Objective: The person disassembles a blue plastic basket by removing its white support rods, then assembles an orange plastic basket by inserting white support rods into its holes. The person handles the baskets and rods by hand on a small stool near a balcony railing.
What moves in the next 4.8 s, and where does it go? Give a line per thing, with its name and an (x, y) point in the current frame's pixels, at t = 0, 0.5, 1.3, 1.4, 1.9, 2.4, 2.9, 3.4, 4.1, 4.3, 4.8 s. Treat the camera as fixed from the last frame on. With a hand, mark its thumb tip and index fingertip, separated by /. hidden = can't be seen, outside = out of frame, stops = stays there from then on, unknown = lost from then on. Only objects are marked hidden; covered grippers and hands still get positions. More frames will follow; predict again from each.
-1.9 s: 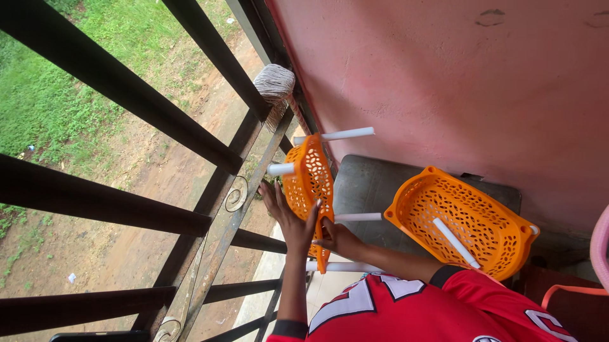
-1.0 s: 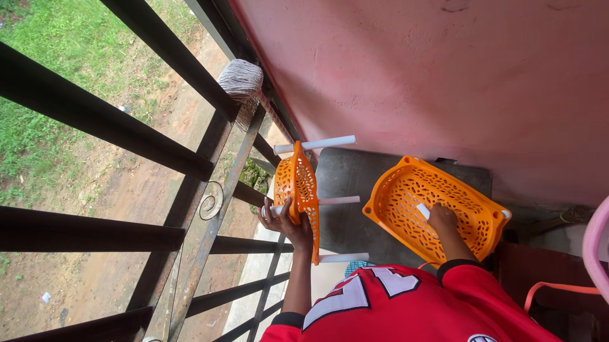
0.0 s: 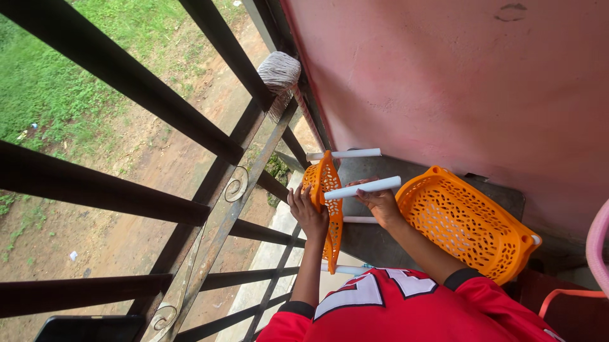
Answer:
orange basket with white legs: (324, 201) (325, 202) (323, 204) (323, 203) (325, 204) (323, 202) (314, 211) (319, 213) (321, 213) (319, 215) (314, 216)
orange perforated basket: (464, 226) (464, 226) (464, 226) (464, 226) (464, 226) (464, 226) (454, 233) (461, 228) (402, 196) (379, 199) (359, 196)
white support rod: (363, 188) (352, 201) (343, 203) (345, 203) (344, 204) (339, 203) (316, 200) (326, 200) (323, 206) (315, 210) (311, 214)
left hand: (321, 207)/(309, 186) (324, 204)/(313, 191) (323, 203)/(313, 189) (321, 204)/(314, 188) (320, 202)/(314, 189) (314, 205)/(311, 188) (295, 208)/(286, 200) (304, 204)/(295, 191) (302, 205)/(306, 197) (298, 209)/(302, 202) (300, 212)/(303, 207)
right hand: (360, 192)/(362, 185) (350, 203)/(355, 195) (357, 209)/(352, 191) (356, 211)/(352, 194) (350, 216)/(351, 196) (343, 206)/(344, 206) (407, 254)/(408, 218) (419, 222)/(415, 207) (421, 194)/(423, 181) (392, 197)/(397, 184) (357, 208)/(367, 190)

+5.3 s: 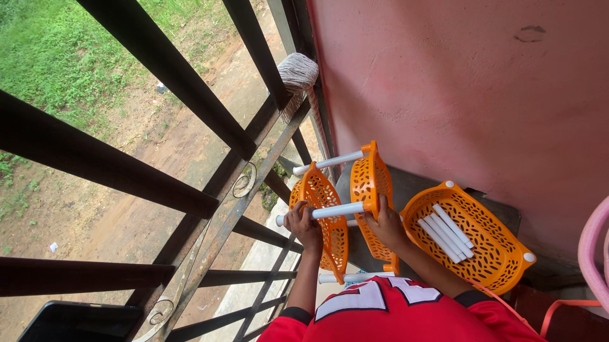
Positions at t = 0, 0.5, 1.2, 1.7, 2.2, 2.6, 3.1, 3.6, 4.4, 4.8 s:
orange basket with white legs: (321, 217) (324, 214) (332, 238) (335, 251) (336, 251) (333, 251) (331, 251) (330, 239) (321, 230) (326, 210)
orange perforated basket: (373, 203) (382, 208) (388, 225) (389, 232) (387, 236) (386, 235) (378, 229) (367, 199) (381, 196) (393, 207)
white support rod: (338, 210) (343, 221) (359, 270) (371, 279) (371, 278) (369, 280) (366, 279) (365, 252) (358, 217) (372, 174)
left hand: (312, 212)/(313, 210) (317, 221)/(320, 217) (325, 233)/(313, 213) (355, 191)/(350, 181) (358, 192)/(349, 184) (314, 210)/(301, 200) (310, 227)/(304, 204) (305, 212)/(299, 192) (274, 221)/(267, 207) (332, 273)/(313, 245)
right hand: (363, 214)/(373, 197) (370, 238)/(373, 206) (371, 189)/(374, 165) (367, 198)/(366, 170) (362, 200)/(362, 172) (358, 200)/(360, 174) (352, 198)/(352, 173) (377, 200)/(367, 199) (372, 172)/(365, 171) (404, 147)/(395, 150)

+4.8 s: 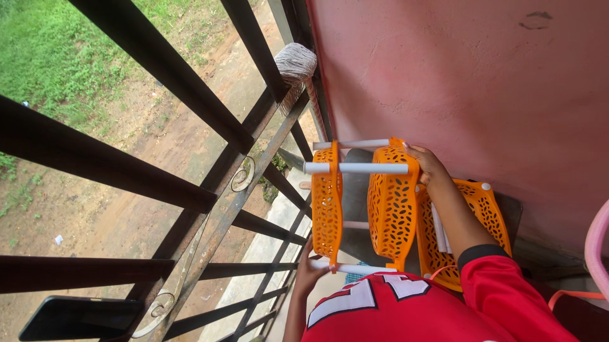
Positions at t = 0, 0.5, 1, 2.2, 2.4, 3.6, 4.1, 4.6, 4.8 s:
orange basket with white legs: (326, 204) (339, 202) (333, 192) (329, 195) (330, 195) (337, 211) (328, 223) (316, 187) (313, 188)
orange perforated basket: (394, 202) (395, 194) (390, 198) (386, 191) (386, 190) (392, 192) (388, 201) (370, 190) (368, 186)
white support rod: (373, 168) (354, 142) (365, 143) (354, 141) (354, 140) (353, 145) (346, 167) (348, 182) (344, 181)
left hand: (332, 268)/(313, 240) (306, 215)/(308, 207) (366, 204)/(361, 180) (367, 195)/(371, 181) (370, 196)/(370, 179) (296, 191)/(314, 185) (285, 175)/(286, 171) (367, 228)/(359, 202) (364, 222)/(368, 203)
right hand: (406, 141)/(397, 144) (389, 171)/(386, 158) (380, 173)/(381, 158) (376, 163)/(379, 154) (375, 163)/(378, 153) (390, 160)/(382, 156) (386, 188)/(378, 162) (371, 171)/(371, 152) (369, 189)/(365, 176)

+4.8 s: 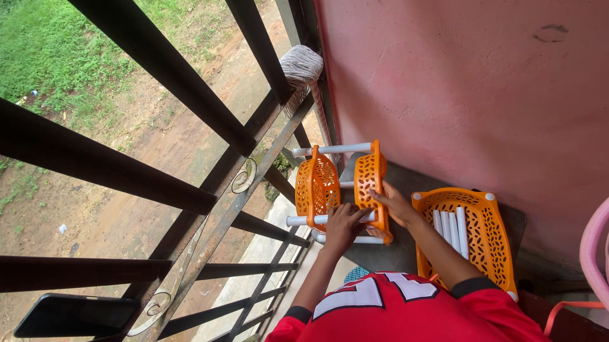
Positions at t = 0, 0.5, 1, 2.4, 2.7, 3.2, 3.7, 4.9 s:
orange basket with white legs: (317, 190) (317, 187) (314, 188) (319, 190) (321, 191) (336, 199) (336, 217) (331, 226)
orange perforated basket: (371, 190) (373, 188) (371, 188) (372, 188) (376, 192) (393, 205) (401, 204) (400, 209)
white support rod: (347, 184) (349, 185) (346, 189) (350, 189) (351, 189) (366, 195) (361, 198) (365, 237)
left hand: (366, 226)/(371, 207) (368, 221)/(372, 205) (360, 218)/(368, 199) (367, 219)/(365, 200) (354, 214)/(341, 192) (329, 193)/(320, 182) (300, 213)/(301, 208) (293, 210)/(307, 195)
right hand: (372, 193)/(369, 179) (380, 192)/(380, 181) (377, 186)/(375, 177) (372, 189)/(372, 180) (372, 196)/(376, 180) (402, 175)/(411, 164) (424, 175)/(414, 164) (426, 176)/(401, 162)

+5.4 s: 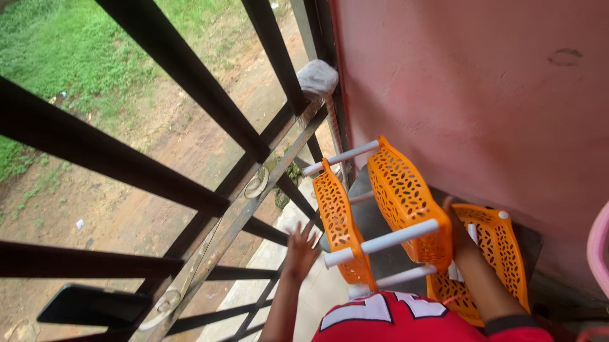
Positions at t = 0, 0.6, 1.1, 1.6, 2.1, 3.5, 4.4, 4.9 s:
orange basket with white legs: (341, 225) (354, 208) (349, 214) (338, 219) (340, 232) (345, 222) (347, 221) (342, 217)
orange perforated basket: (409, 204) (419, 206) (412, 201) (398, 217) (390, 205) (370, 214) (370, 212) (362, 205)
white support rod: (473, 237) (473, 237) (473, 237) (473, 237) (473, 237) (478, 236) (450, 219) (444, 228)
left hand: (296, 225)/(316, 215) (333, 212)/(341, 202) (319, 224)/(338, 218) (338, 201)/(325, 192) (311, 224)/(311, 217) (350, 254)/(346, 248) (342, 249)/(337, 235) (329, 236)/(320, 218)
right hand: (429, 203)/(410, 195) (446, 186)/(424, 179) (428, 206)/(423, 195) (424, 196)/(415, 180) (378, 219)/(384, 189) (456, 229)/(459, 228) (458, 231)/(457, 223) (450, 230)/(454, 219)

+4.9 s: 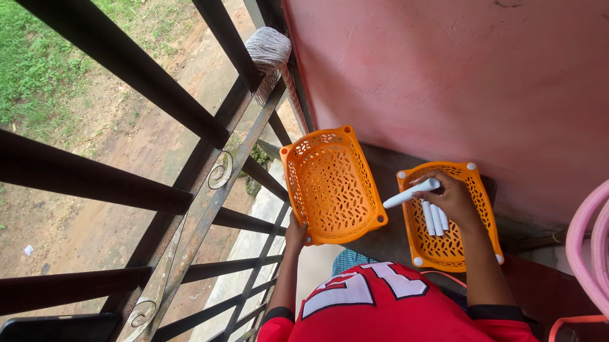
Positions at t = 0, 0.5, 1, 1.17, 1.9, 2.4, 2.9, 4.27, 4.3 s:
white support rod: (410, 194) (387, 211) (387, 215) (385, 217) (390, 222) stops
left hand: (306, 223)/(294, 207) (315, 223)/(289, 205) (365, 233)/(354, 210) (367, 232)/(363, 213) (365, 232)/(367, 218) stops
right hand: (416, 195)/(418, 183) (391, 213)/(390, 194) (386, 218)/(385, 204) (382, 221)/(383, 200) (386, 225)/(375, 202) (383, 227)/(374, 203) (378, 224)/(377, 208) (382, 222)/(379, 204) (386, 220)/(381, 201)

